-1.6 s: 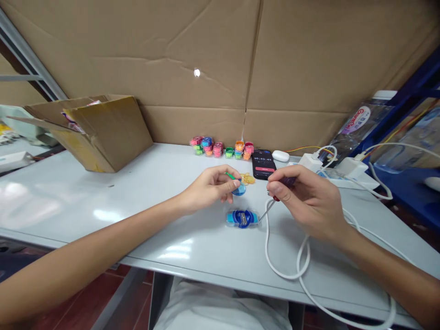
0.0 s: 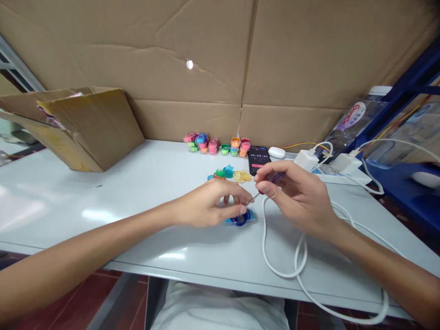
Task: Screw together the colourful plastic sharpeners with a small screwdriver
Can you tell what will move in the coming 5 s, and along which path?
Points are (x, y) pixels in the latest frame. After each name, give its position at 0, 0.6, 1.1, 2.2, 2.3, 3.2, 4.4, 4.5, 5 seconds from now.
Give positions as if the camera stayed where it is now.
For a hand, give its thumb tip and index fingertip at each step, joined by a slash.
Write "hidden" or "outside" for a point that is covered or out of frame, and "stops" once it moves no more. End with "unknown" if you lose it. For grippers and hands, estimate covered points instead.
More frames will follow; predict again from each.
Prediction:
small purple-handled screwdriver: (264, 189) (247, 183) (248, 187) (251, 189) (251, 189) (250, 187) (247, 193) stops
left hand: (246, 212)/(252, 211) (247, 204)/(247, 211) (243, 206)/(247, 213) (248, 204)/(245, 214) (249, 204)/(247, 215) (253, 205)/(251, 216) (260, 221)/(235, 214) (259, 220)/(236, 214) (242, 221)/(249, 219)
right hand: (258, 185)/(259, 180) (237, 177)/(240, 162) (233, 181)/(242, 185) (252, 195)/(245, 198) (251, 196)/(248, 200) (247, 179)/(243, 178) (244, 197)/(244, 191) stops

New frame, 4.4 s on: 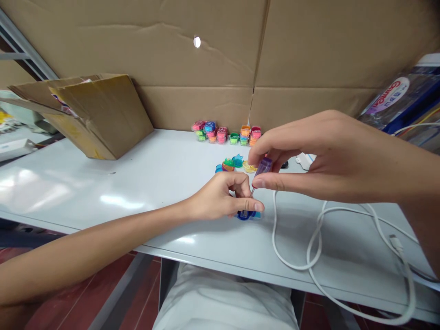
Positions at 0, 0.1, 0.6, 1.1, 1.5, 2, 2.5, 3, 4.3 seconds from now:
small purple-handled screwdriver: (258, 180) (258, 181) (258, 183) (258, 180) (253, 170) (231, 154) (233, 155) (253, 169) (357, 137)
blue plastic sharpener: (247, 214) (246, 214) (247, 214) (243, 215) (243, 215) (243, 215) (243, 215) (243, 215) (268, 145)
left hand: (271, 211)/(243, 203) (270, 209)/(244, 202) (251, 210)/(258, 208) (254, 207)/(253, 205) (255, 198)/(247, 194) (249, 180)/(245, 176) (248, 175)/(240, 178) (256, 197)/(242, 199) (270, 148)/(265, 147)
right hand: (256, 183)/(255, 178) (255, 182)/(253, 180) (257, 185)/(254, 181) (260, 186)/(251, 178) (263, 188)/(243, 156) (250, 192)/(235, 180) (283, 176)/(273, 178) (257, 176)/(247, 160) (353, 129)/(361, 128)

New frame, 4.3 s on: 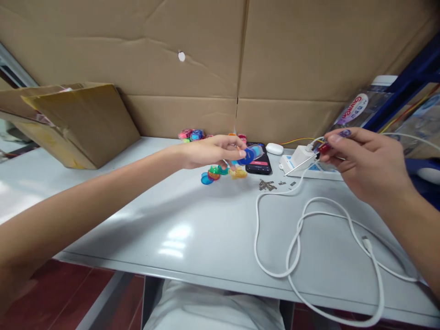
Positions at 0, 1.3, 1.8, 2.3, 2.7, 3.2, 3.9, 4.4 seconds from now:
small purple-handled screwdriver: (324, 148) (304, 168) (300, 173) (295, 177) (296, 184) (281, 192) (283, 189) (284, 179)
blue plastic sharpener: (247, 155) (220, 142) stops
pink plastic sharpener: (208, 142) (208, 142) (208, 142) (208, 142) (208, 142) (209, 142) (222, 159) (242, 200)
left hand: (249, 158)/(246, 156) (217, 147)/(219, 145) (218, 146)/(220, 144) (224, 147)/(223, 143) (215, 154)/(214, 155) (209, 147)/(217, 136) (220, 170)/(223, 171) (241, 223)/(240, 218)
right hand: (320, 140)/(327, 139) (304, 159)/(305, 156) (299, 165)/(300, 161) (294, 168)/(296, 164) (289, 174)/(296, 174) (273, 185)/(282, 184) (277, 179)/(286, 182) (285, 166)/(289, 169)

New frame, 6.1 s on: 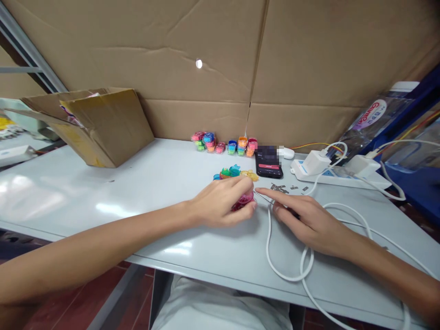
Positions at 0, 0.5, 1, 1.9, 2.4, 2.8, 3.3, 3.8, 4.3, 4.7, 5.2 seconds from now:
small purple-handled screwdriver: (280, 204) (281, 200) (277, 201) (247, 177) (249, 179) (248, 180) (250, 181) stops
pink plastic sharpener: (242, 202) (242, 210) (242, 210) (241, 210) (242, 211) (242, 211) (242, 212) (246, 211) stops
translucent pink sharpener lid: (245, 195) (235, 168) (241, 177) stops
left hand: (254, 204)/(244, 202) (234, 176)/(239, 171) (233, 176)/(240, 169) (248, 197)/(242, 201) (247, 196)/(248, 199) (246, 199)/(248, 200) (251, 200)/(244, 203) (260, 222)/(246, 205) (241, 224)/(249, 213) (235, 215)/(252, 210) (249, 197)/(253, 203)
right hand: (276, 206)/(254, 190) (273, 209)/(259, 200) (275, 209)/(259, 190) (242, 169)/(241, 171) (239, 177)/(240, 169) (240, 173)/(242, 170) (241, 175)/(238, 171) (244, 180)/(238, 181) (252, 182)/(245, 185) (257, 185)/(243, 191) (254, 184)/(237, 176)

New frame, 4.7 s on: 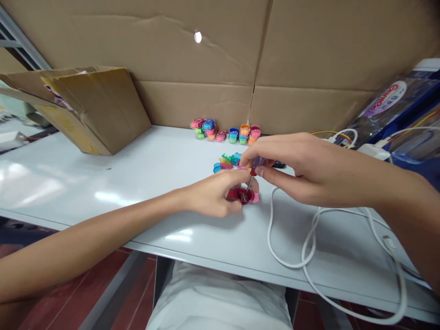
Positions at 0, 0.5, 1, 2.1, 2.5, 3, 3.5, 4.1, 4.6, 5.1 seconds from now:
left hand: (236, 204)/(254, 198) (251, 185)/(255, 192) (246, 184)/(250, 191) (250, 184)/(242, 191) (252, 188)/(252, 193) (255, 189)/(250, 193) (259, 189)/(246, 190) (255, 190)/(250, 192) (256, 191)/(249, 194) (245, 194)/(251, 197)
right hand: (261, 173)/(246, 179) (257, 171)/(239, 163) (249, 174)/(242, 169) (254, 152)/(253, 162) (263, 160)/(253, 160) (256, 154)/(252, 156) (258, 159)/(246, 158) (260, 159)/(250, 156) (256, 161)/(244, 158) (250, 168)/(243, 159)

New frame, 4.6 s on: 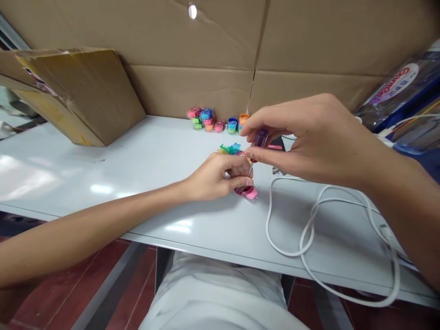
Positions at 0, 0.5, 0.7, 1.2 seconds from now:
left hand: (255, 181)/(247, 185) (243, 185)/(249, 187) (247, 184)/(252, 183) (254, 182)/(250, 182)
right hand: (255, 149)/(242, 146) (248, 156)/(241, 147) (248, 159)/(241, 146) (252, 158)/(239, 150)

